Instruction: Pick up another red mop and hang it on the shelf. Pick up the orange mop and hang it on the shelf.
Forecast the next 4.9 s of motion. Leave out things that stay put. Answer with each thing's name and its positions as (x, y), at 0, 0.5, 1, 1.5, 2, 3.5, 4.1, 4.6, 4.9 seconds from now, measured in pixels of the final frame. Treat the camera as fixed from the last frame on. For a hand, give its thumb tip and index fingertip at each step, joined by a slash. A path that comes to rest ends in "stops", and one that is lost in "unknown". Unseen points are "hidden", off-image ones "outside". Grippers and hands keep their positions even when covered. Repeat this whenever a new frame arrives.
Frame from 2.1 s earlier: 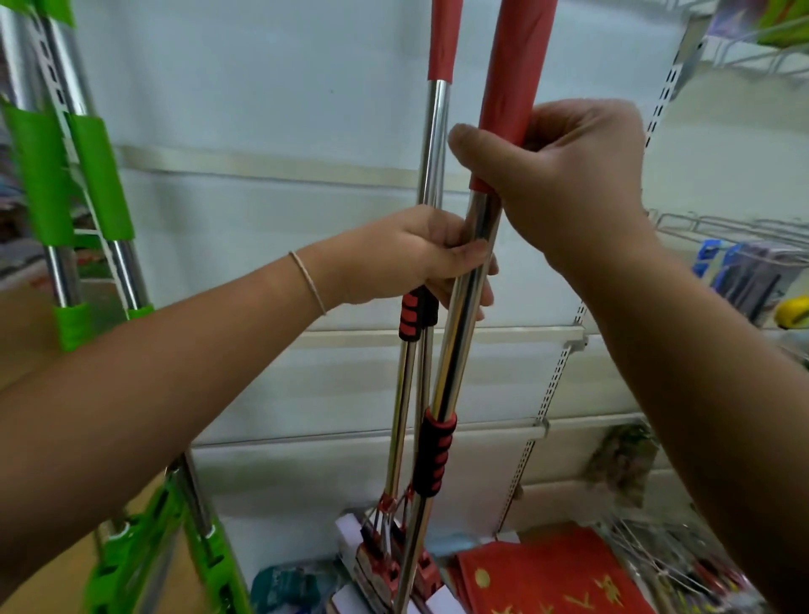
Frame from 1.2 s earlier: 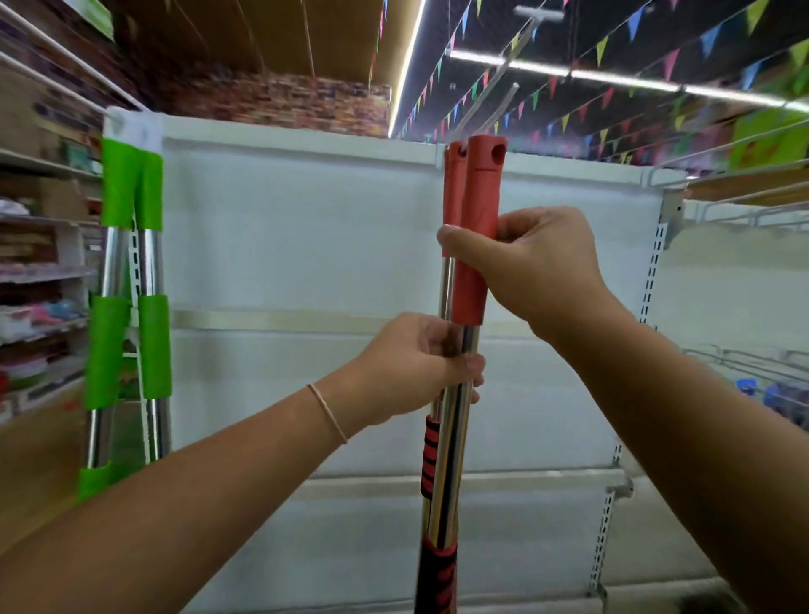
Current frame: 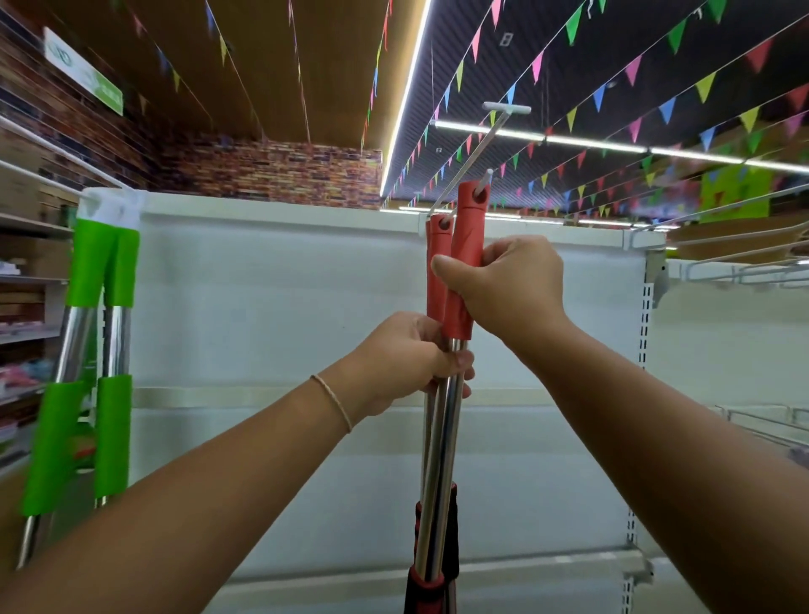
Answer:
red mop with black foam grip: (429, 582) (418, 546) (399, 542) (392, 562) (405, 576) hidden hidden hidden hidden
left hand: (465, 358)/(464, 356) (453, 349)/(448, 357) (444, 343)/(433, 358) (444, 353)/(423, 372) (400, 465)/(396, 454) outside unknown
right hand: (436, 254)/(456, 274) (425, 269)/(440, 285) (417, 270)/(450, 270) (422, 297)/(447, 301) (416, 339)/(437, 357) outside unknown

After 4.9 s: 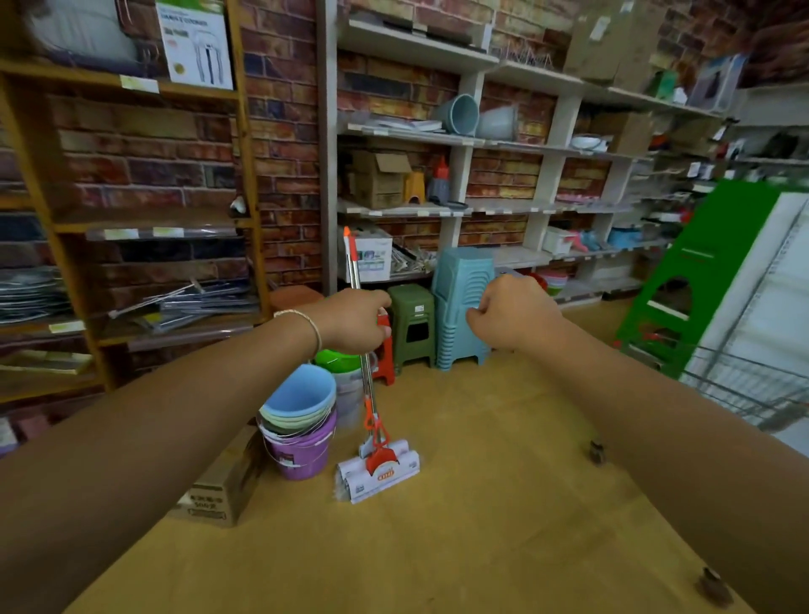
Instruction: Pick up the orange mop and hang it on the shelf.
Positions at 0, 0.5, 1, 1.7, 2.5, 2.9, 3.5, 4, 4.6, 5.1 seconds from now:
sponge mop with red-orange handle: (365, 367) (365, 367) (365, 367) (365, 367) (365, 367) (365, 367) (348, 358) (346, 369) (357, 372) (359, 375)
left hand: (391, 325)/(391, 297) (417, 285)/(415, 270) (432, 250)/(432, 244) (423, 247)/(422, 243) (375, 236)/(368, 234) (357, 250)/(349, 250) (357, 268)/(348, 269) (362, 271)/(361, 271) (368, 274)/(367, 276) (372, 277)/(371, 280)
right hand: (470, 309)/(495, 324) (474, 282)/(493, 292) (476, 244)/(486, 248) (463, 238)/(470, 239) (408, 233)/(412, 235) (379, 238)/(387, 242) (352, 245)/(358, 251) (356, 247)/(359, 252) (360, 252)/(365, 256) (365, 257)/(371, 260)

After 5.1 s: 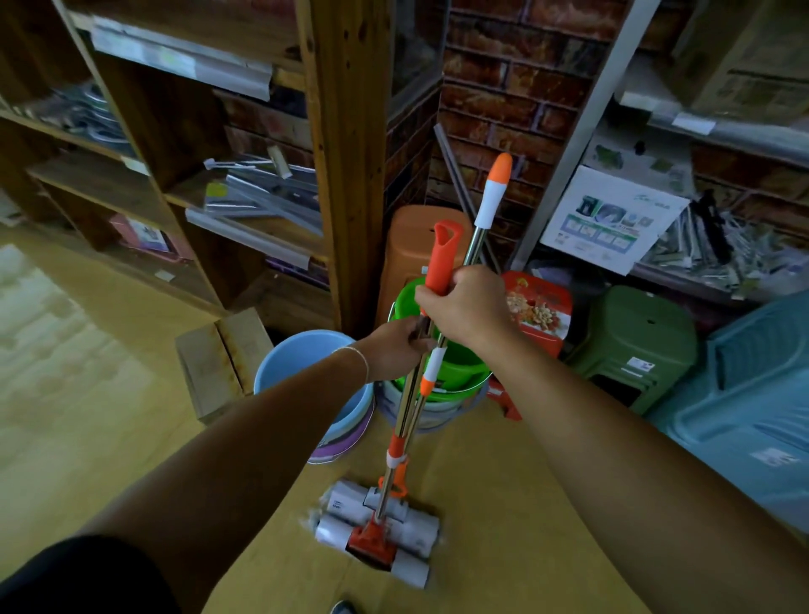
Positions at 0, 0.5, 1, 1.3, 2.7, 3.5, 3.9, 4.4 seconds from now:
sponge mop with red-orange handle: (401, 425) (396, 445) (370, 461) (319, 463) outside outside hidden hidden
left hand: (434, 338)/(431, 340) (457, 395)/(441, 395) (408, 466)/(422, 468) (271, 485)/(292, 482) unknown
right hand: (419, 287)/(434, 305) (441, 349)/(469, 370) (384, 429)/(406, 421) (133, 471)/(181, 451) unknown

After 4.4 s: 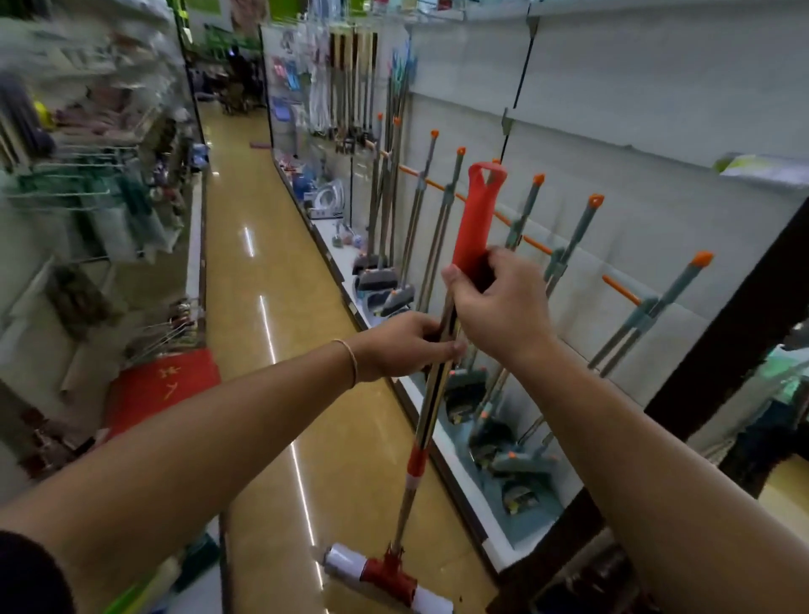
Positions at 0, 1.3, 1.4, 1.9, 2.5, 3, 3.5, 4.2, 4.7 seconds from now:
sponge mop with red-orange handle: (423, 430) (298, 227) (287, 214) (227, 191) (152, 177) (96, 174) (56, 150) (23, 91) (5, 83)
left hand: (468, 347)/(456, 355) (304, 175)/(303, 185) (292, 161)/(292, 172) (221, 135)/(220, 145) (131, 96)/(126, 105) (53, 69)/(50, 75) outside outside outside
right hand: (442, 264)/(454, 262) (277, 127)/(279, 126) (264, 111)/(265, 109) (185, 81)/(188, 83) (93, 34)/(95, 49) (12, 6)/(13, 18) outside outside outside

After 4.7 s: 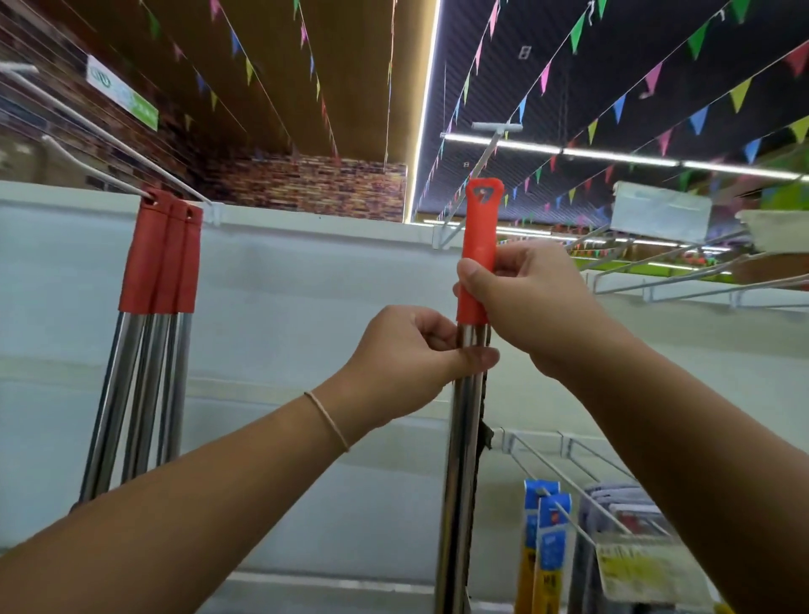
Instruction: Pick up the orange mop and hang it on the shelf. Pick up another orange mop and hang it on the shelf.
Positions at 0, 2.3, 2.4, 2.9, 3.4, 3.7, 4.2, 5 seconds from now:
sponge mop with red-orange handle: (454, 544) hidden hidden (423, 511) (418, 521) (418, 521) (418, 521) hidden

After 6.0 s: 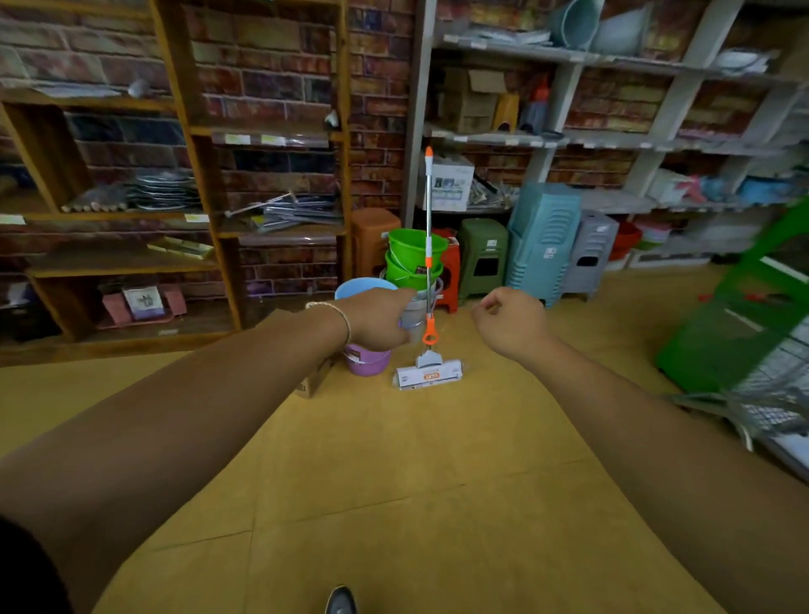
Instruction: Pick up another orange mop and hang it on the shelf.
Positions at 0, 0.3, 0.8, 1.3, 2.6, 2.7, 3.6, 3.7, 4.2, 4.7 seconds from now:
sponge mop with orange and white handle: (429, 253) (429, 253) (429, 253) (429, 253) (429, 253) (429, 253) (428, 258) (430, 260) (435, 272) (438, 278)
left hand: (414, 330)/(411, 291) (446, 274)/(449, 244) (466, 223)/(470, 198) (487, 195)/(486, 178) (431, 172)/(425, 171) (429, 173)/(422, 170) (441, 190)/(430, 190) (443, 193)/(434, 194) (455, 199)/(451, 205) (460, 211)/(457, 213)
right hand: (476, 302)/(479, 313) (505, 240)/(508, 252) (502, 204)/(505, 213) (525, 182)/(529, 189) (458, 167)/(458, 172) (449, 170)/(450, 175) (430, 165)/(433, 167) (434, 166)/(437, 169) (450, 173)/(451, 179) (461, 167)/(455, 177)

